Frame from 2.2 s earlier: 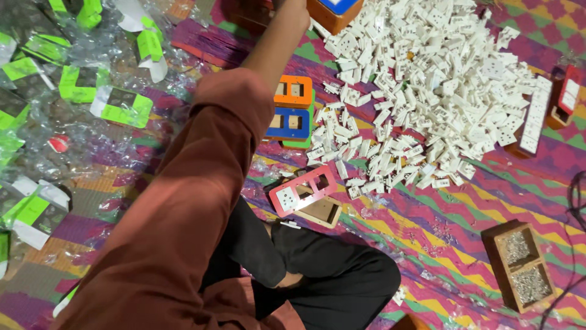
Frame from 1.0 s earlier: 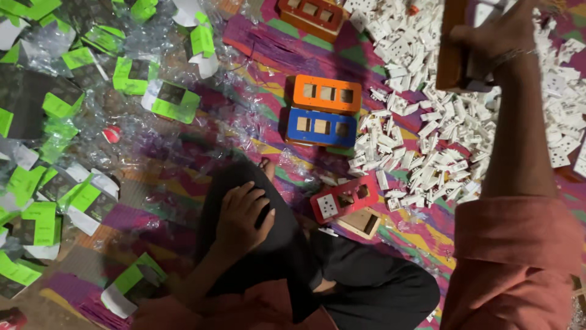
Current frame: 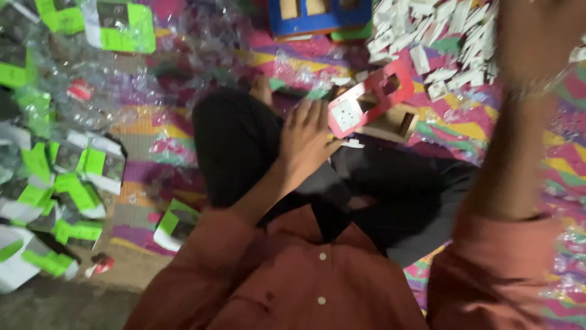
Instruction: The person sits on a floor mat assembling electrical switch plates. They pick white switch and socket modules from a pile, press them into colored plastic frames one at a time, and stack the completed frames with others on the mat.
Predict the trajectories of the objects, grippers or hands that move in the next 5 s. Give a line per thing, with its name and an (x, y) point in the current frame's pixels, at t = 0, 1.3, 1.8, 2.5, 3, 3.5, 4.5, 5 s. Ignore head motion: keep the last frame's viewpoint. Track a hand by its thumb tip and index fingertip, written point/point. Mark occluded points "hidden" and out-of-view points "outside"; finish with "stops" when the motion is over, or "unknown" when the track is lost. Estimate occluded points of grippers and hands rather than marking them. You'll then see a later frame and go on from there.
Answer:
red plastic frame with socket: (370, 99) (383, 71) (380, 74) (387, 82) (385, 81) (378, 72) (396, 110) (368, 92)
left hand: (344, 143)/(326, 100) (360, 128)/(365, 115) (361, 129)/(368, 119) (365, 136)/(372, 124) (359, 133)/(367, 123) (342, 111)/(361, 103) (369, 147)/(380, 101) (343, 124)/(348, 79)
right hand: outside (377, 119)/(379, 116) (376, 122)/(380, 117) (383, 120)/(383, 121) (378, 122)/(383, 119) (387, 126)/(390, 109) (388, 129)/(383, 126) (419, 59)/(428, 41)

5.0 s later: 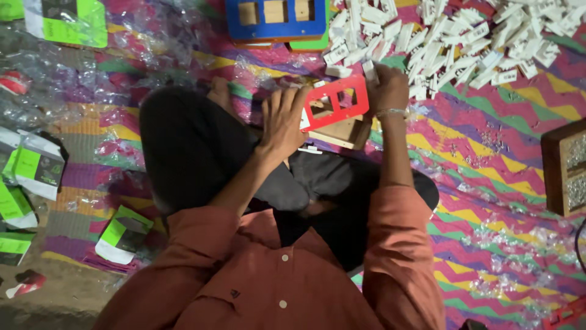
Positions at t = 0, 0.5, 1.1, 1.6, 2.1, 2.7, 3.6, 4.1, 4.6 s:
red plastic frame with socket: (330, 104) (341, 137) (327, 78) (335, 89) (345, 116) (344, 115) (345, 122) (346, 127) (343, 133)
white switch module: (370, 72) (354, 146) (318, 91) (321, 100) (335, 122) (336, 121) (338, 127) (338, 132) (335, 139)
left hand: (304, 131)/(307, 86) (311, 137)/(338, 116) (316, 126)/(297, 66) (312, 125)/(310, 80) (317, 141)/(325, 114) (321, 137)/(324, 108) (323, 142)/(329, 120) (322, 149)/(332, 125) (320, 156)/(338, 128)
right hand: (373, 73)/(380, 57) (368, 149)/(352, 133) (453, 128)/(460, 123) (447, 141)/(453, 136) (439, 126)/(442, 125) (472, 149)/(479, 146) (496, 126)/(498, 127) (350, 127)/(347, 125) (345, 132)/(344, 128)

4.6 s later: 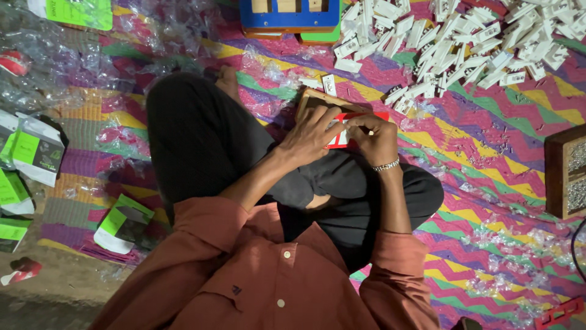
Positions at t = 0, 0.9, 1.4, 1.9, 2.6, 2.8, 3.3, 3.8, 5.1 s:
red plastic frame with socket: (350, 128) (359, 126) (361, 124) (365, 128) (365, 135) stops
white switch module: (342, 134) (349, 129) (348, 131) (351, 135) stops
left hand: (326, 150)/(345, 123) (331, 138)/(342, 125) (332, 140)/(340, 130) (336, 140)/(342, 135) (339, 140)/(342, 139) (339, 141)/(342, 140) (343, 143)/(347, 140) (341, 144)/(349, 141) (335, 146)/(346, 141)
right hand: (352, 128)/(351, 123) (350, 130)/(353, 126) (351, 133)/(354, 131) (353, 142)/(357, 134) (351, 147)/(357, 144) (352, 144)/(359, 141) (352, 144)/(363, 138) (352, 143)/(361, 139) (357, 138)/(369, 137)

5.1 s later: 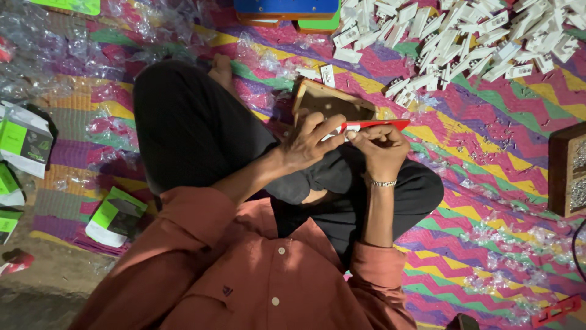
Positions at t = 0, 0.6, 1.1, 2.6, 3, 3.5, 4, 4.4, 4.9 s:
red plastic frame with socket: (361, 127) (359, 130) (351, 132) (342, 132) (353, 112) (322, 64) (324, 73) (328, 76) (336, 87)
white switch module: (352, 131) (350, 131) (345, 134) (339, 134) (340, 115) (316, 80) (318, 86) (322, 89) (329, 98)
left hand: (332, 141)/(343, 135) (328, 145)/(346, 112) (321, 142)/(347, 111) (315, 143)/(343, 112) (319, 135)/(338, 98) (307, 104)/(313, 87) (315, 101)/(322, 92) (319, 103)/(327, 94) (324, 112)/(338, 105)
right hand: (355, 132)/(368, 131) (358, 131)/(370, 129) (350, 127)/(373, 117) (341, 126)/(365, 121) (402, 126)/(428, 113) (456, 144)/(462, 145) (460, 141)/(466, 140) (467, 140)/(472, 141) (361, 109)/(359, 109)

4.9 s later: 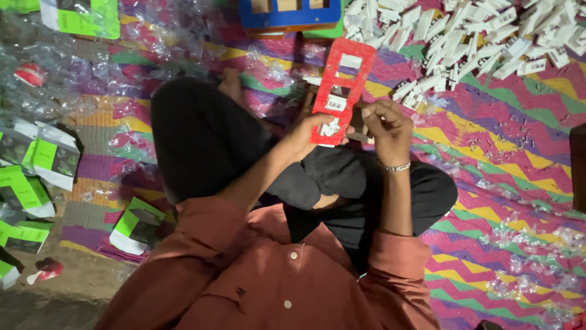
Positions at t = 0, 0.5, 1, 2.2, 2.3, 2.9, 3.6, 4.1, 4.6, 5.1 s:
red plastic frame with socket: (342, 93) (348, 94) (340, 92) (342, 93) (342, 92) (324, 72) (362, 118) (360, 116) (357, 115) (354, 112)
white switch module: (336, 104) (342, 106) (337, 101) (337, 104) (338, 102) (313, 88) (347, 122) (346, 120) (347, 118) (346, 115)
left hand: (331, 117)/(345, 110) (336, 119)/(347, 114) (333, 114)/(345, 110) (331, 117)/(344, 113) (330, 117)/(344, 114) (317, 107)/(316, 80) (340, 139)/(351, 111) (342, 139)/(350, 110) (344, 138)/(351, 110) (347, 134)/(351, 123)
right hand: (367, 113)/(365, 113) (357, 112)/(356, 112) (356, 123)/(352, 114) (359, 121)/(352, 107) (363, 125)/(359, 101) (367, 129)/(364, 106) (498, 134)/(505, 135) (358, 143)/(359, 136) (352, 134)/(353, 132) (355, 132)/(369, 128)

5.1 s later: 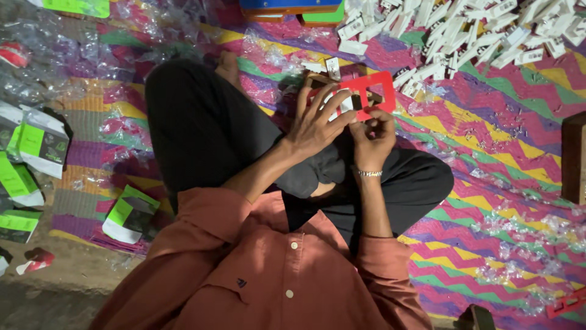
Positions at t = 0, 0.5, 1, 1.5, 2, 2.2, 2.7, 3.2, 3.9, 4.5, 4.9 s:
red plastic frame with socket: (353, 100) (346, 84) (354, 91) (355, 94) (362, 97) (365, 100) (356, 96) (357, 98) (358, 102) (362, 96) (353, 96)
white switch module: (345, 103) (330, 90) (338, 95) (340, 94) (347, 98) (347, 101) (344, 99) (342, 100) stops
left hand: (346, 122)/(351, 111) (331, 108)/(332, 95) (331, 111)/(340, 98) (330, 109)/(339, 97) (338, 113)/(343, 103) (338, 118)/(347, 104) (336, 113)/(345, 96) (333, 112)/(342, 98) (335, 115)/(345, 100) (337, 113)/(343, 97) (333, 99)/(337, 86)
right hand: (353, 120)/(368, 116) (461, 127)/(460, 128) (493, 125)/(501, 121) (489, 124)/(496, 122) (533, 110)/(529, 112) (496, 102)/(496, 105) (400, 92)/(400, 91) (397, 92)/(397, 93) (399, 94)/(399, 95) (408, 91)/(406, 90) (375, 97)/(378, 97)

